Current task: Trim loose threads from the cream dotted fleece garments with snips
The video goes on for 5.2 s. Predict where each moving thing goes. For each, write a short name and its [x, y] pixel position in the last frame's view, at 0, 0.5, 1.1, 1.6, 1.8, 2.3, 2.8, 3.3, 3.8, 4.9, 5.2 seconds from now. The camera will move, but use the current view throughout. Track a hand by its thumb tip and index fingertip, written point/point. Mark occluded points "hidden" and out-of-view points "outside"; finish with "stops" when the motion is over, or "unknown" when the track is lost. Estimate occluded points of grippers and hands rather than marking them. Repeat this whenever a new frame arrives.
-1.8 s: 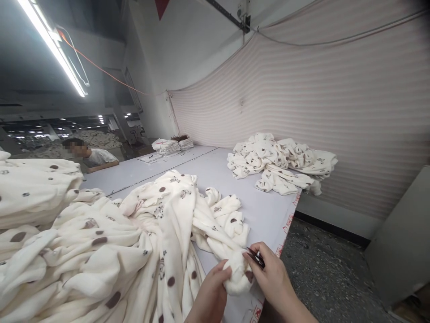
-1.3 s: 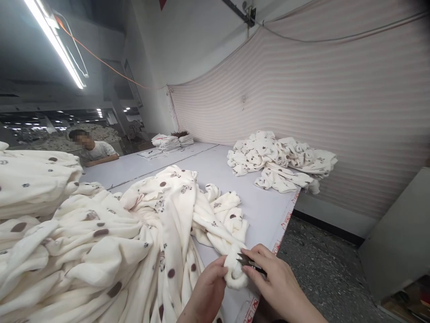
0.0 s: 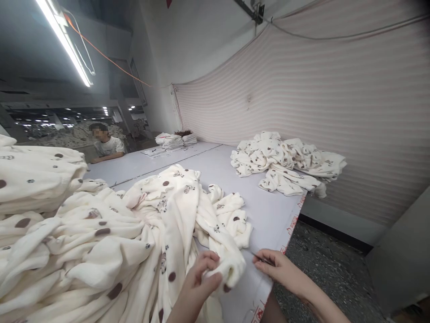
black thread snips: [264, 260] [249, 231] [243, 242] [238, 253] [238, 253] [243, 251] [246, 280] [261, 276] [245, 254] [250, 241] [247, 247]
right hand: [256, 259]/[256, 263] [247, 234]/[246, 237] [236, 242]/[234, 245] [233, 255]/[228, 246] [233, 254]/[226, 245] [234, 250]/[229, 248] [234, 275]/[236, 282] [246, 280]/[251, 292] [239, 251]/[238, 255] [239, 235]/[239, 241] [236, 245]/[233, 236]

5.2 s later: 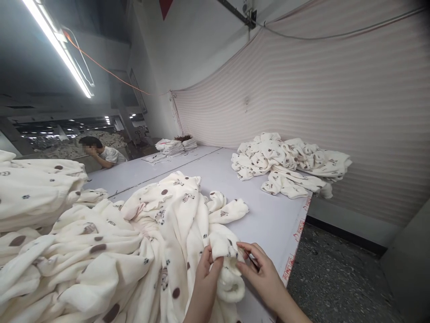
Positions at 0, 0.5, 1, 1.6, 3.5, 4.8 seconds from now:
black thread snips: [252, 259] [249, 280] [246, 255] [241, 268] [250, 219] [246, 250]
cream dotted fleece garment: [188, 233] [188, 236] [188, 235] [187, 234] [183, 221] [182, 229]
left hand: [224, 252]/[225, 244] [215, 276]/[219, 264] [226, 272]/[232, 272] [223, 273]/[229, 259] unknown
right hand: [240, 258]/[236, 247] [247, 279]/[240, 275] [242, 254]/[239, 251] [238, 270]/[231, 262] [242, 218]/[240, 219] [245, 252]/[239, 244]

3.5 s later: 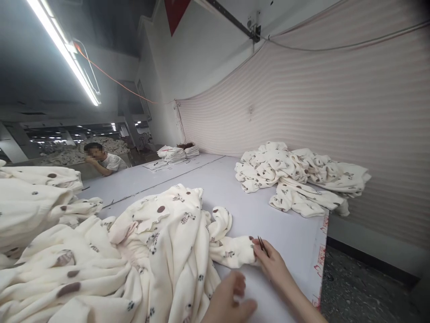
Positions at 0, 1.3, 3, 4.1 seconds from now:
black thread snips: [263, 248] [263, 296] [251, 244] [268, 289]
cream dotted fleece garment: [181, 247] [180, 261] [179, 250] [182, 268]
right hand: [253, 245]/[249, 245] [261, 299]/[252, 286] [239, 245]/[238, 249] [257, 282]/[255, 279]

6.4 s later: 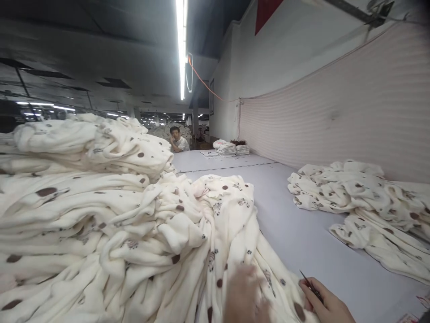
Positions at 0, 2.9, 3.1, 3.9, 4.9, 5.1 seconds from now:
black thread snips: [312, 287] [231, 215] [284, 233] [333, 272] [338, 280] [341, 279]
cream dotted fleece garment: [239, 242] [245, 259] [252, 259] [270, 242] [276, 243] [273, 244]
right hand: [299, 281]/[301, 294] [227, 217]/[219, 218] [279, 232]/[266, 225] [322, 259]/[314, 259] [338, 280]/[326, 263] [335, 275]/[321, 264]

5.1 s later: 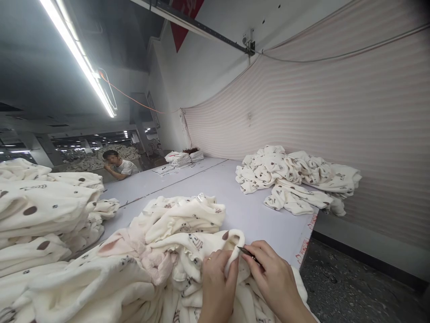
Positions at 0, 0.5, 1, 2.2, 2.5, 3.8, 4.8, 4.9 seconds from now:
black thread snips: [251, 256] [257, 250] [224, 236] [229, 213] [231, 222] hidden [186, 261] [185, 261]
cream dotted fleece garment: [206, 253] [207, 252] [196, 255] [195, 242] [194, 240] [180, 263] [178, 268] [177, 268]
left hand: [233, 257]/[238, 261] [228, 272]/[232, 261] [211, 315]/outside [195, 250]/[200, 239] [189, 233]/[189, 226] [161, 245]/[170, 223] [172, 256]/[178, 258] [172, 257]/[178, 258]
right hand: [246, 255]/[240, 250] [245, 247]/[246, 244] [214, 235]/[212, 232] [222, 212]/[224, 215] [222, 218]/[222, 219] unknown

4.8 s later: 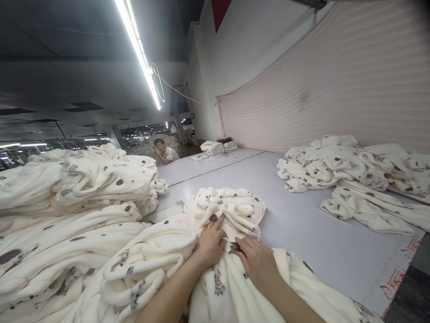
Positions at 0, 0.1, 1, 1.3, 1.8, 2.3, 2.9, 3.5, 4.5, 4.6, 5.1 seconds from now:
black thread snips: [236, 248] [236, 247] [238, 247] [260, 218] [267, 222] [270, 226] [271, 235] [273, 236] [280, 234] [265, 225] [233, 207]
cream dotted fleece garment: [228, 251] [228, 252] [227, 250] [232, 243] [239, 244] [239, 244] [240, 243] [241, 245] [239, 249] [239, 248] [228, 257]
left hand: [222, 239]/[227, 242] [223, 239]/[227, 242] [222, 241]/[227, 243] [231, 258]/[239, 254] [238, 260]/[245, 248] [238, 263]/[244, 244] [250, 244]/[257, 237] [256, 246]/[258, 244] [262, 270]/[267, 272] [267, 293]/[276, 293] unknown
right hand: [242, 249]/[235, 241] [241, 250]/[234, 240] [238, 247]/[232, 243] [253, 216]/[256, 212] [258, 220]/[258, 220] [261, 219]/[262, 221] [262, 227]/[263, 231] [264, 233]/[267, 245] [267, 230]/[265, 226] [254, 225]/[254, 214] [234, 207]/[233, 208]

